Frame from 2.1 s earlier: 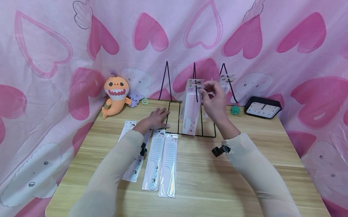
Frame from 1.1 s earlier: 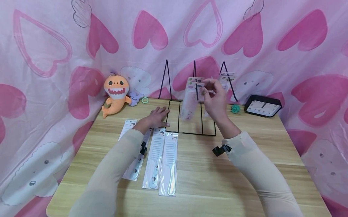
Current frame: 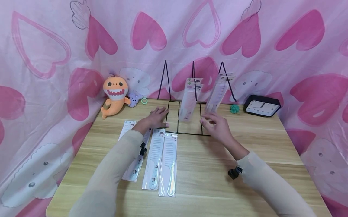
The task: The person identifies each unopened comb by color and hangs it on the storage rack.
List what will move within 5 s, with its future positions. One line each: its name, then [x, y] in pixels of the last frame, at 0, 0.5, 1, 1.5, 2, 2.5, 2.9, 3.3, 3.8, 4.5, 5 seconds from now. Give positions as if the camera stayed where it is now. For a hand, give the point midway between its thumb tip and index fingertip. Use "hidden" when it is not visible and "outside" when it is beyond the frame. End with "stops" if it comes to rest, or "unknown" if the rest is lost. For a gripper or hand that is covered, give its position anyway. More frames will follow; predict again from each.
right hand: [202, 118] [212, 130] stops

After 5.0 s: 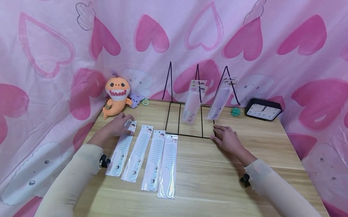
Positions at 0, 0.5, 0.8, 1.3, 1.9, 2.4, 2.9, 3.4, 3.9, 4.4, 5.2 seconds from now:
blue comb in clear packaging: [122, 148] [122, 148] [122, 147] [123, 140] [132, 128] [146, 128] [155, 126] [159, 124] [162, 119] [165, 110] [166, 102]
left hand: [134, 128] [130, 124] [130, 121] [131, 113] [138, 105] [149, 105] [154, 103] [156, 101] [158, 97] [160, 89] [162, 80]

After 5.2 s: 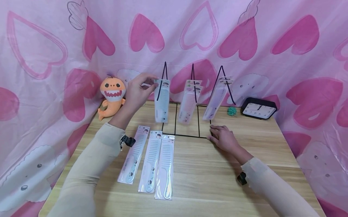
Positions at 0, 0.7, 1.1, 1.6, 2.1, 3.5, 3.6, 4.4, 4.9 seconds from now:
left hand: [157, 80] [157, 78] [156, 78] [146, 89] [139, 105] [138, 130] [138, 130] [138, 128] [138, 124]

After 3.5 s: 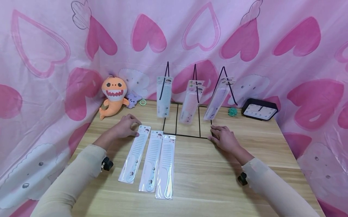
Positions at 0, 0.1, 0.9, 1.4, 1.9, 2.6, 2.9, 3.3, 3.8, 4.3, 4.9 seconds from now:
blue comb in clear packaging: [135, 154] [135, 154] [135, 153] [136, 150] [139, 143] [145, 132] [150, 130] [155, 128] [157, 126] [161, 116] [163, 108]
left hand: [140, 130] [140, 130] [140, 127] [140, 123] [141, 117] [145, 110] [147, 107] [152, 104] [153, 101] [155, 94] [157, 87]

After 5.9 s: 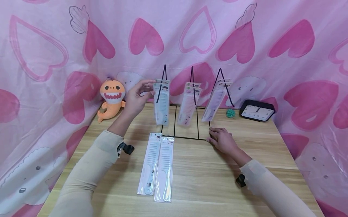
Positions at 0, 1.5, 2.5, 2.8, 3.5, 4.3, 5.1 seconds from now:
blue comb in clear packaging: [150, 163] [150, 163] [150, 163] [150, 163] [150, 163] [153, 157] [156, 138]
left hand: [155, 86] [147, 120] [153, 135] [152, 137] [152, 135] [153, 125] [150, 111]

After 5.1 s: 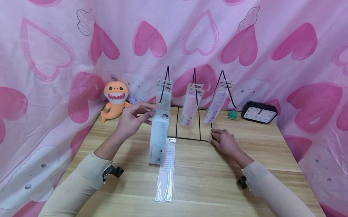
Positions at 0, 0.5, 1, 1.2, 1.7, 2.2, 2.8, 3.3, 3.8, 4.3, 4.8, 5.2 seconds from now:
blue comb in clear packaging: [159, 137] [160, 130] [161, 128] [161, 124] [163, 117] [163, 113] [164, 110] stops
left hand: [153, 111] [152, 103] [153, 101] [154, 99] [155, 95] [156, 91] [157, 89] [155, 89] [150, 98] [150, 113] [157, 132] [162, 141]

